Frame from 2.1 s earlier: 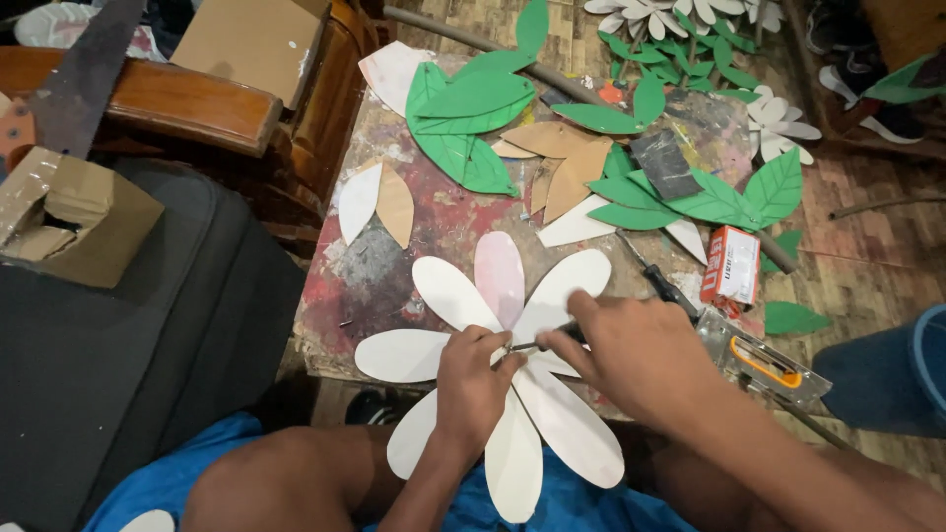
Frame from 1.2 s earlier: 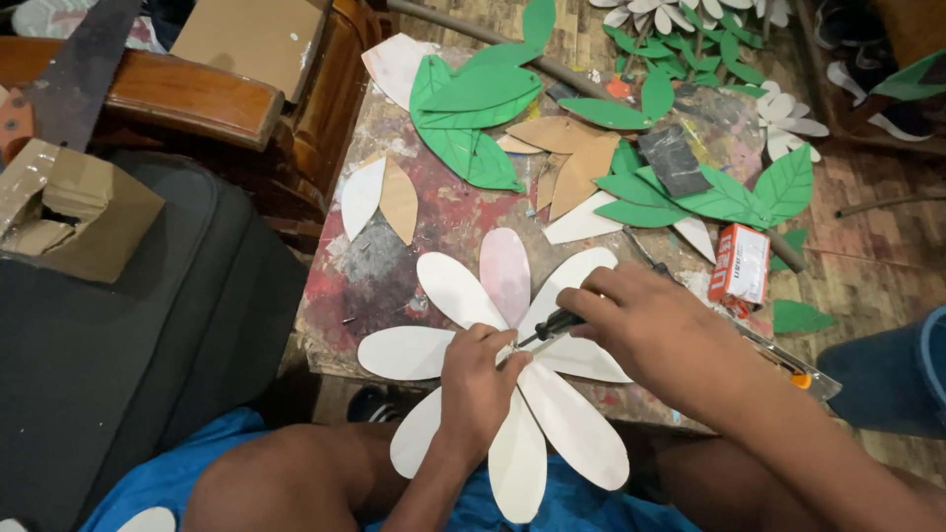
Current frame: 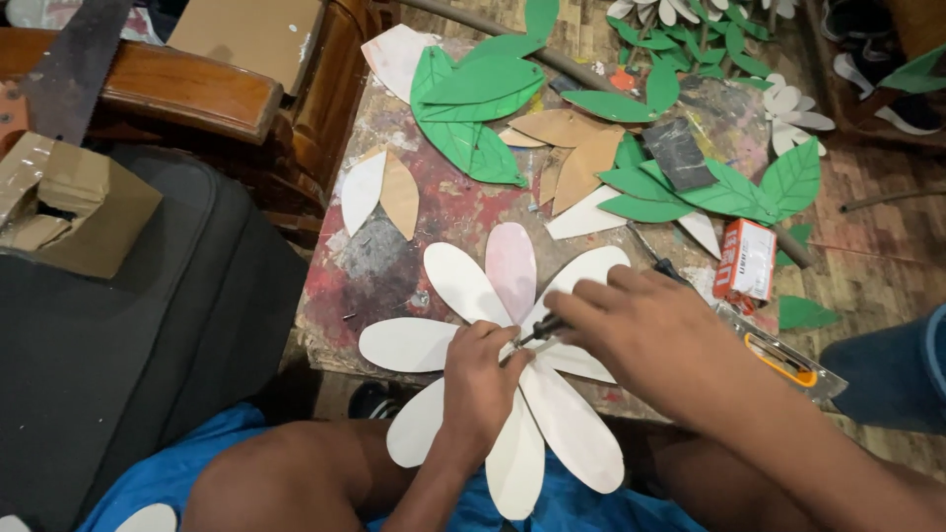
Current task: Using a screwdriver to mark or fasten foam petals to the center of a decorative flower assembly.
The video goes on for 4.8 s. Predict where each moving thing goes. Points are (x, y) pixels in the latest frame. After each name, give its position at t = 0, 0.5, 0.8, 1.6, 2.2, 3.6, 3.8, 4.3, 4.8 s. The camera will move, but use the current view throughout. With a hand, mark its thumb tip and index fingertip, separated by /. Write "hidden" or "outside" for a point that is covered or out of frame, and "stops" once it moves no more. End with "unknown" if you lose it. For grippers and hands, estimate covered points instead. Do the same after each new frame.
right hand: (581, 339)/(561, 309) (564, 309)/(628, 335) (591, 334)/(580, 311) (552, 347)/(583, 325) (568, 342)/(558, 315) (554, 314)/(564, 289) (569, 327)/(575, 306) (563, 342)/(570, 306) (537, 330)/(588, 323)

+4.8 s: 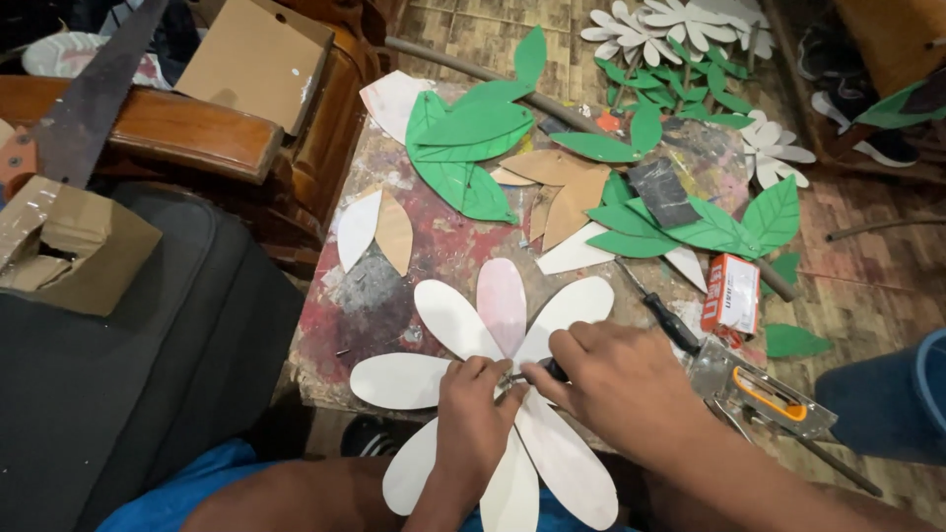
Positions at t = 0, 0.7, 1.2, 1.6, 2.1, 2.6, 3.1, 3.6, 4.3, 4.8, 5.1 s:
black-handled screwdriver: (547, 369) (551, 367) (533, 361) (540, 359) (561, 349) (554, 360) (560, 358) (562, 363) (557, 366) stops
right hand: (523, 372)/(573, 366) (529, 362)/(578, 355) (595, 394)/(539, 344) (522, 365)/(564, 352) (566, 362)/(556, 343) (545, 358)/(564, 337) (530, 360)/(590, 366) (553, 369)/(597, 356) (548, 372)/(591, 358) (561, 394)/(567, 365) (531, 375)/(576, 355)

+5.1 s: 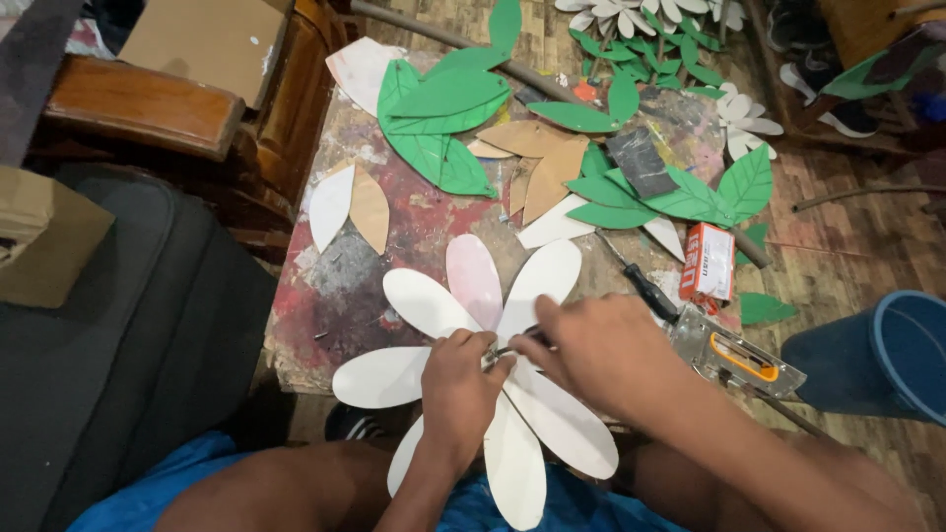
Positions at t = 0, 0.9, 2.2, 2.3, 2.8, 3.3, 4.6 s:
large white foam flower with one pink petal: (492, 362) (492, 361) (490, 352) (492, 352) (488, 352) (491, 355) (481, 342)
black-handled screwdriver: (532, 338) (542, 339) (509, 346) (512, 345) (506, 345) (510, 347) (520, 331)
right hand: (513, 346)/(557, 325) (542, 315)/(583, 331) (532, 353)/(528, 359) (522, 337)/(517, 367) (545, 354)/(544, 359) (551, 345)/(540, 352) (518, 338)/(503, 349)

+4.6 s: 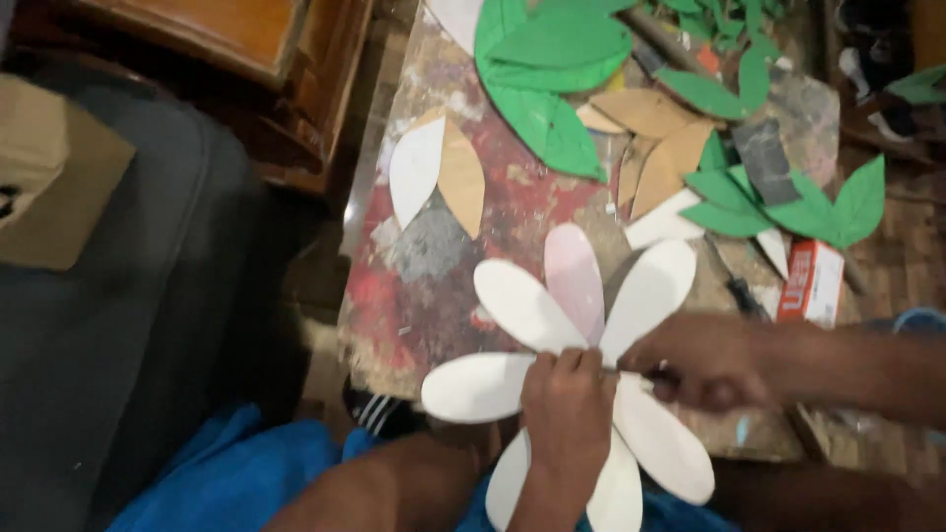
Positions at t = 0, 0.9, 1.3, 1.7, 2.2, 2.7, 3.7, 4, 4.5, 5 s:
black-handled screwdriver: (653, 374) (663, 387) (633, 391) (624, 373) (637, 397) (655, 393) (662, 395) (658, 394) (642, 388) (698, 405)
left hand: (608, 375)/(598, 368) (607, 381)/(598, 379) (610, 390)/(601, 373) (612, 388)/(597, 370) (611, 393)/(597, 376) (613, 386)/(593, 381) (607, 383)/(595, 371) (602, 390)/(589, 371) (607, 381)/(597, 363) (602, 413)/(594, 371)
right hand: (650, 382)/(630, 389) (636, 377)/(642, 391) (647, 411)/(648, 412) (623, 371)/(607, 381) (674, 412)/(674, 417) (633, 380)/(656, 391) (635, 372)/(649, 392) (668, 423)/(655, 396) (640, 387)/(650, 396) (709, 424)/(701, 396)

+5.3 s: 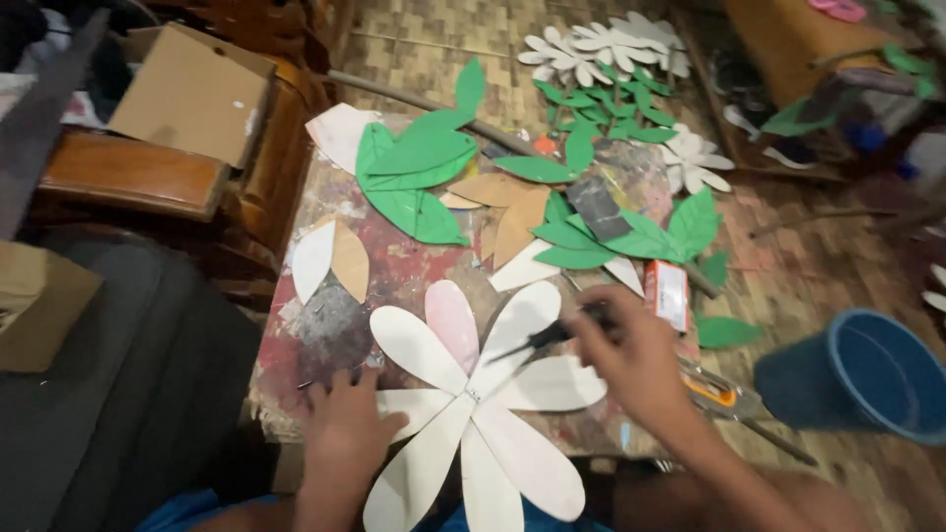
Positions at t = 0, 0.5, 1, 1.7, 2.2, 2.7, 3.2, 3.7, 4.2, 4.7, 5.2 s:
large white foam flower with one pink petal: (471, 395) (470, 392) (470, 393) (472, 401) (474, 416) (470, 426) (471, 427) (478, 426) (473, 423) (482, 425) (482, 418)
black-handled screwdriver: (550, 335) (624, 338) (576, 414) (568, 397) (569, 403) stops
left hand: (405, 419)/(377, 375) (445, 363)/(415, 332) (451, 360)/(379, 315) (458, 354)/(378, 310) (448, 341)/(343, 309) (436, 339)/(400, 320) (430, 343)/(409, 314) (435, 343)/(413, 342) (424, 333)/(374, 310) (430, 344)/(382, 331) (429, 347)/(381, 319)
right hand: (572, 316)/(575, 309) (612, 301)/(606, 319) (571, 451)/(569, 381) (562, 436)/(563, 381) (560, 446)/(570, 391) (562, 450)/(572, 391) (561, 444)/(567, 382) (570, 450)/(577, 389) (566, 454)/(578, 397) (570, 455)/(578, 390) (570, 451)/(571, 393)

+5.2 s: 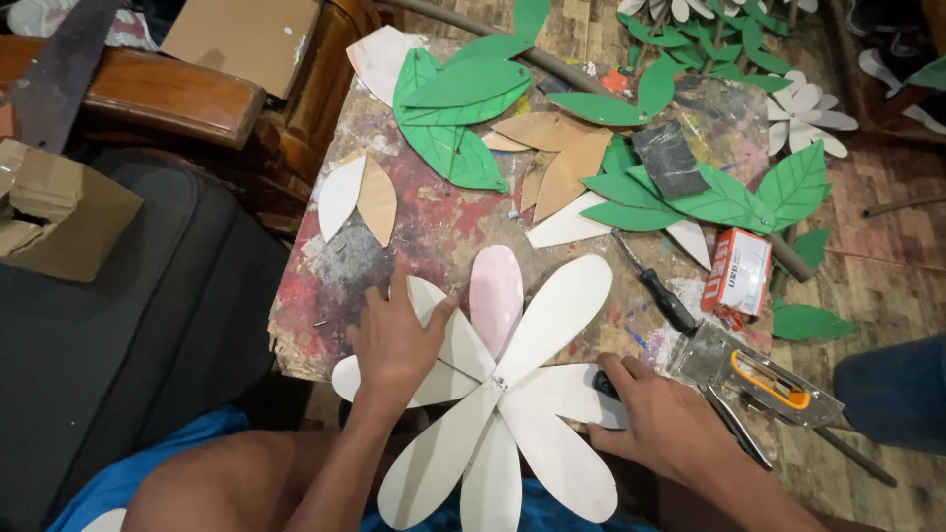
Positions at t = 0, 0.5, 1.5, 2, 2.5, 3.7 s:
black-handled screwdriver: (605, 384) (602, 382) (566, 344) (535, 343) (531, 380) (547, 375)
left hand: (448, 298)/(401, 263) (455, 301)/(411, 264) (504, 397)/(509, 361) (502, 401)/(510, 358) (503, 404)/(508, 361) (397, 381)/(392, 343)
right hand: (590, 431)/(602, 368) (595, 428)/(589, 357) (559, 351)/(559, 329) (531, 347)/(537, 326) (545, 401)/(526, 369) (551, 389)/(593, 378)

